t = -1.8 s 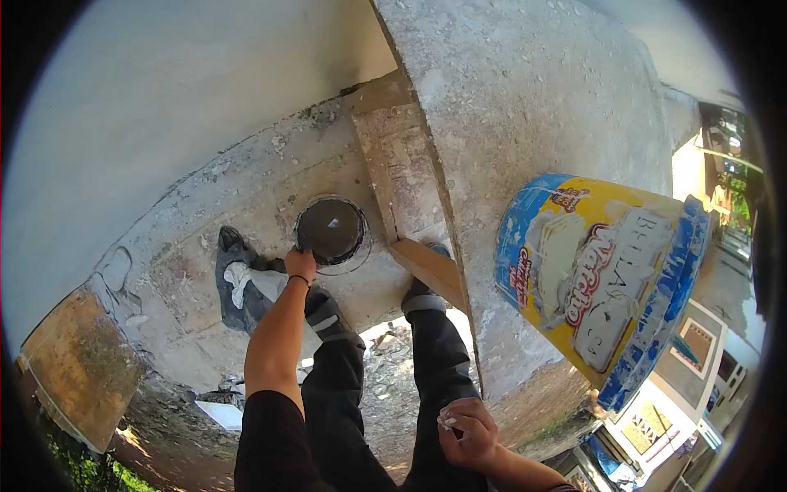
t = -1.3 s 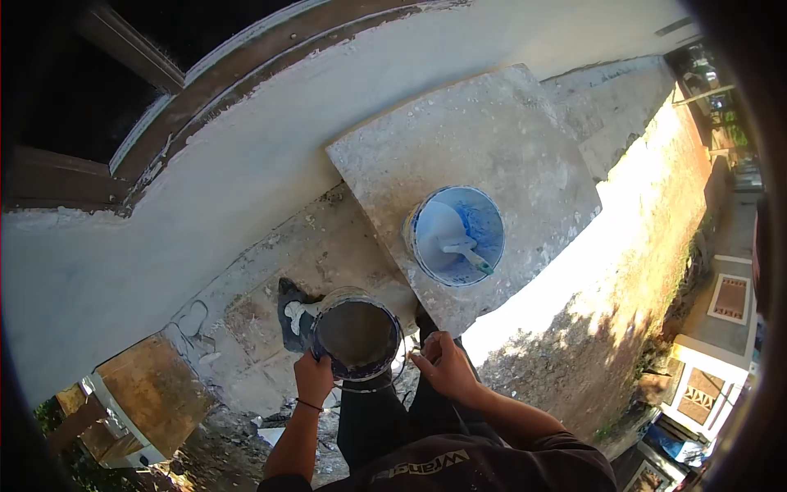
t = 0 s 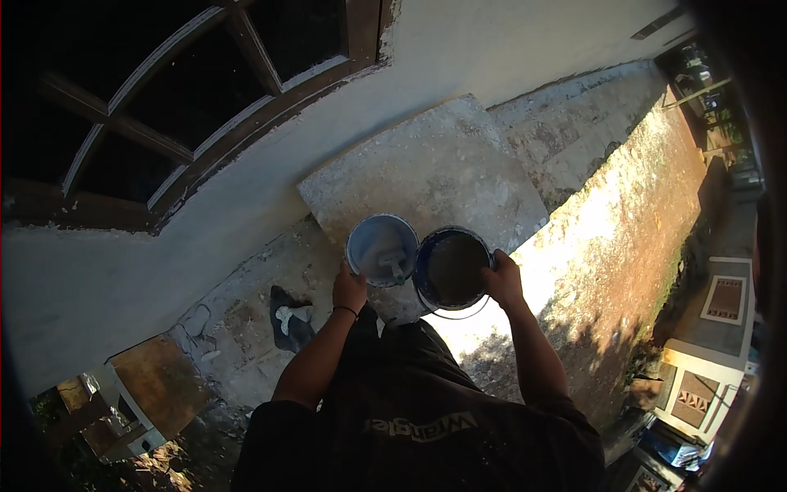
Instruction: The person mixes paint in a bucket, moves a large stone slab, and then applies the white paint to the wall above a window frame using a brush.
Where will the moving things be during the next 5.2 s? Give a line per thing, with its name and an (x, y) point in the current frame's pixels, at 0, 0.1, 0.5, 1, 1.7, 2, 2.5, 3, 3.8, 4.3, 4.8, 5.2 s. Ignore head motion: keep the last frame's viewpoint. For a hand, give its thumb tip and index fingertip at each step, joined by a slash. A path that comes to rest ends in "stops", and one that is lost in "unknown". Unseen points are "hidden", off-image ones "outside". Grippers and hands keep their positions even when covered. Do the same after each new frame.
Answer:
dark bucket with wire handle: (454, 268) (454, 264) (452, 256) (441, 252) (438, 249) (438, 249) (436, 248) stops
left hand: (362, 273)/(345, 261) (361, 273)/(348, 262) (360, 267)/(352, 252) stops
right hand: (483, 270)/(490, 265) (484, 264)/(491, 259) (481, 254)/(490, 252) (467, 249)/(479, 246) (461, 247)/(473, 243) (458, 247)/(472, 244) (456, 246)/(469, 242) (454, 245)/(467, 242) (449, 246)/(464, 240) stops

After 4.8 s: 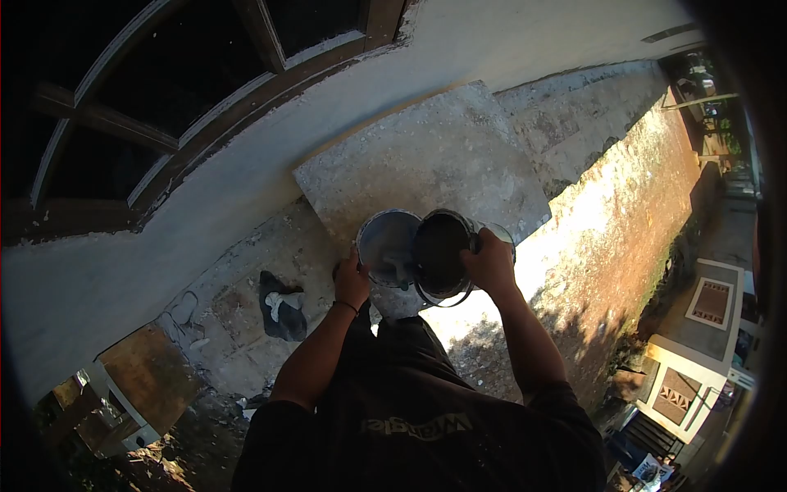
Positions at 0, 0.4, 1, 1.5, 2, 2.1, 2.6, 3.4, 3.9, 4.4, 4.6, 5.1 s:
blue and yellow paint bucket: (387, 247) (387, 247) (386, 248) (387, 247) (388, 247) (387, 247) (387, 247) (388, 248) (393, 246) (358, 270) (301, 300) (256, 330)
dark bucket with wire handle: (449, 253) (448, 253) (446, 253) (446, 253) (446, 253) (447, 254) (447, 253) (452, 255) (476, 268) (463, 285) (415, 309) (293, 301)
paintbrush with teal-tipped handle: (398, 266) (398, 266) (398, 266) (398, 266) (398, 266) (398, 266) (398, 266) (398, 266) (398, 266) (370, 286) (320, 312) (269, 334)
left hand: (366, 266)/(357, 248) (367, 266)/(354, 246) (367, 266)/(355, 246) (368, 265)/(355, 244) (368, 266)/(356, 244) (367, 265)/(355, 244) (368, 267)/(355, 244) (368, 265)/(355, 246) (381, 275)/(368, 264) (343, 301)/(336, 288) (305, 331)/(302, 317) (258, 352)/(254, 348)
right hand: (466, 252)/(479, 246) (464, 253)/(478, 247) (462, 251)/(476, 245) (463, 251)/(476, 246) (464, 252)/(477, 245) (465, 252)/(478, 246) (462, 252)/(475, 245) (475, 253)/(487, 249) (501, 276)/(505, 273) (493, 291)/(491, 285) (453, 307)/(449, 299) (323, 307)/(323, 300)

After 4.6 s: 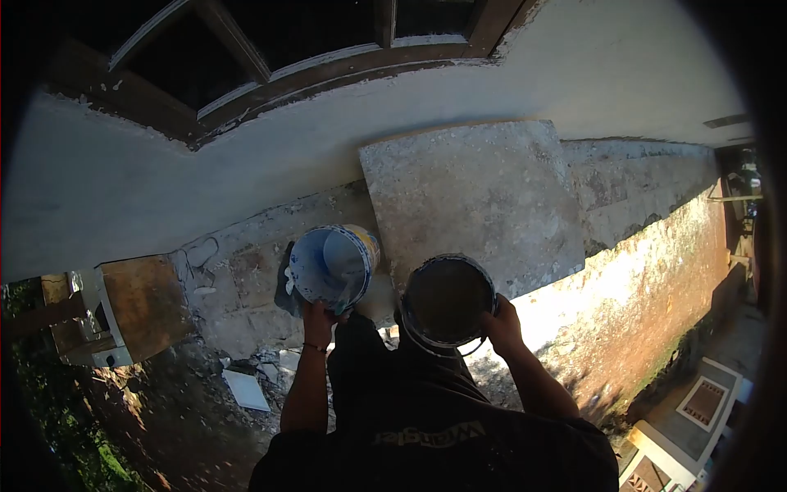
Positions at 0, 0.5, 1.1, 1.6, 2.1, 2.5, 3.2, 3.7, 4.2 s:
blue and yellow paint bucket: (332, 267) (270, 290) (301, 280) (300, 271) (350, 325) (439, 376) (442, 376) (433, 373) (428, 371)
dark bucket with wire handle: (449, 301) (318, 271) (332, 242) stops
paintbrush with teal-tipped handle: (347, 285) (281, 298) (308, 290) (302, 285) (342, 340) (423, 378) (427, 379) (450, 360) (428, 358)
left hand: (327, 298)/(327, 286) (265, 312)/(262, 307) (292, 299)/(289, 294) (282, 292)/(276, 282) (310, 348)/(297, 320) (386, 388)/(378, 353) (388, 392)/(377, 355) (379, 387)/(369, 350) (377, 387)/(364, 349)
right hand: (481, 315)/(479, 307) (346, 287)/(347, 281) (348, 255)/(349, 250) (357, 273)/(361, 272) (337, 385)/(336, 369) (419, 417)/(425, 400) (428, 409)/(429, 392) (449, 390)/(454, 375) (428, 381)/(435, 367)

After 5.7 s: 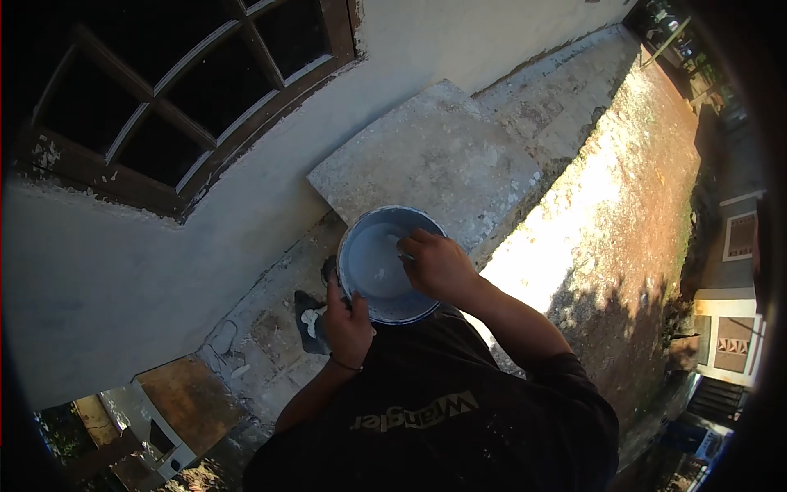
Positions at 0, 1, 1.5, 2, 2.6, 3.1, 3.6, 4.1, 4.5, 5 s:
blue and yellow paint bucket: (392, 264) (390, 259) (387, 262) (377, 255) (375, 255) (384, 257) (387, 253) (393, 253) (404, 255) (415, 244)
paintbrush with teal-tipped handle: (400, 248) (384, 266) (373, 234) (371, 266) (382, 245) (370, 237) (377, 263) (404, 238) (383, 252) (422, 246)
left hand: (359, 294)/(338, 271) (356, 289)/(335, 267) (354, 289)/(334, 267) (341, 289)/(324, 262) (341, 287)/(319, 266) (350, 288)/(329, 267) (351, 288)/(333, 260) (360, 284)/(337, 264) (370, 284)/(347, 265) (383, 275)/(358, 256)
right hand: (408, 263)/(405, 249) (393, 275)/(388, 264) (379, 243)/(377, 229) (381, 273)/(375, 262) (391, 258)/(385, 247) (377, 247)/(372, 234) (385, 271)/(378, 258) (412, 250)/(406, 238) (392, 260)/(386, 246) (431, 253)/(425, 243)

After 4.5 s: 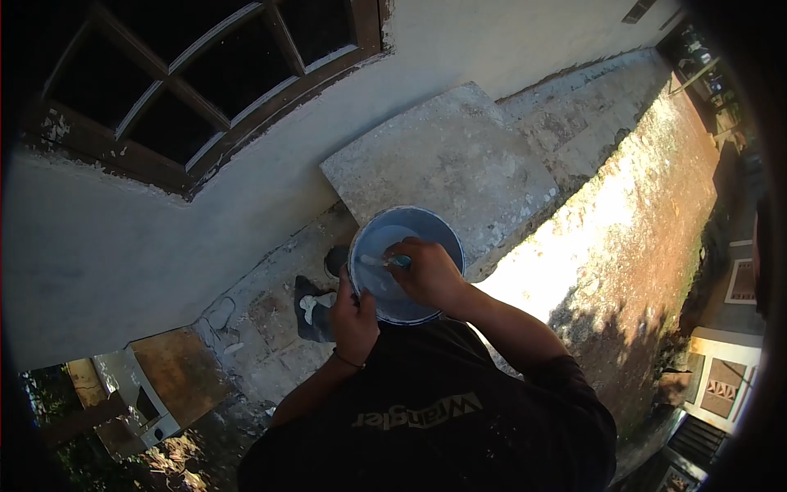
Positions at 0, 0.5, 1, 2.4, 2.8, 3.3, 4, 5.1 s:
blue and yellow paint bucket: (406, 264) (418, 254) (420, 255) (431, 261) (435, 257) (434, 264) (418, 253) (407, 259)
paintbrush with teal-tipped handle: (384, 261) (425, 259) (423, 231) (419, 244) (435, 266) (445, 240) (434, 249) (416, 235)
left hand: (368, 291)/(347, 267) (382, 282)/(360, 259) (385, 284)/(365, 257) (385, 284)/(372, 253) (393, 279)/(374, 253) (396, 283)/(378, 255) (378, 276)/(364, 253) (363, 279)/(348, 251)
right hand: (392, 270)/(388, 255) (433, 267)/(428, 255) (429, 241)/(427, 228) (427, 257)/(426, 245) (441, 274)/(439, 265) (449, 251)/(447, 238) (444, 263)/(443, 248) (440, 268)/(426, 251)

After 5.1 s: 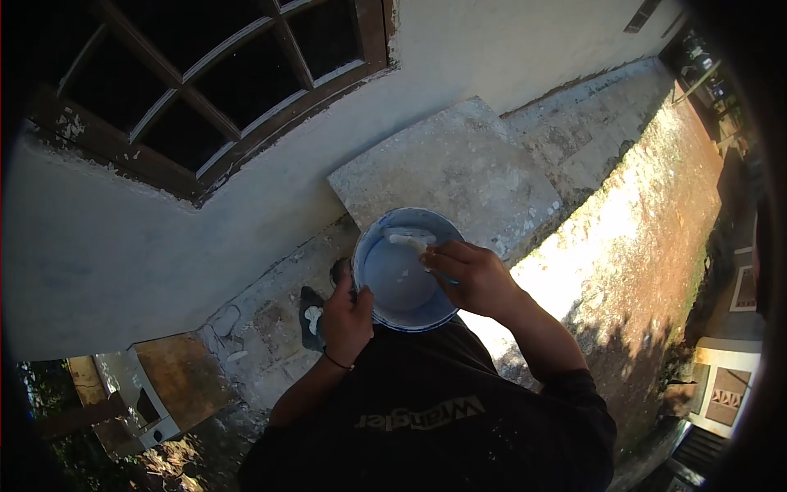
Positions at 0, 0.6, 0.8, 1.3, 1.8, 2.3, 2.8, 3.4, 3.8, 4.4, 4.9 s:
blue and yellow paint bucket: (408, 268) (411, 261) (409, 261) (407, 261) (404, 267) (416, 274) (412, 265) (405, 269) (415, 263) (420, 253) (422, 248)
paintbrush with teal-tipped handle: (417, 244) (424, 240) (413, 240) (420, 247) (398, 251) (414, 261) (417, 275) (412, 263) (398, 258) (426, 221) (408, 250)
left hand: (366, 287)/(352, 260) (370, 278)/(355, 249) (369, 280)/(354, 251) (362, 280)/(347, 252) (358, 283)/(349, 252) (369, 285)/(357, 254) (366, 288)/(348, 260) (364, 293)/(343, 265) (370, 286)/(349, 256) (379, 274)/(360, 247) (373, 272)/(356, 243)
right hand: (439, 276)/(426, 260) (451, 291)/(434, 267) (435, 282)/(417, 261) (453, 289)/(439, 272) (444, 283)/(418, 272) (447, 290)/(428, 280) (444, 277)/(448, 264) (423, 269)/(425, 254) (406, 253)/(410, 244) (432, 236)/(431, 222) (418, 259)/(412, 245)

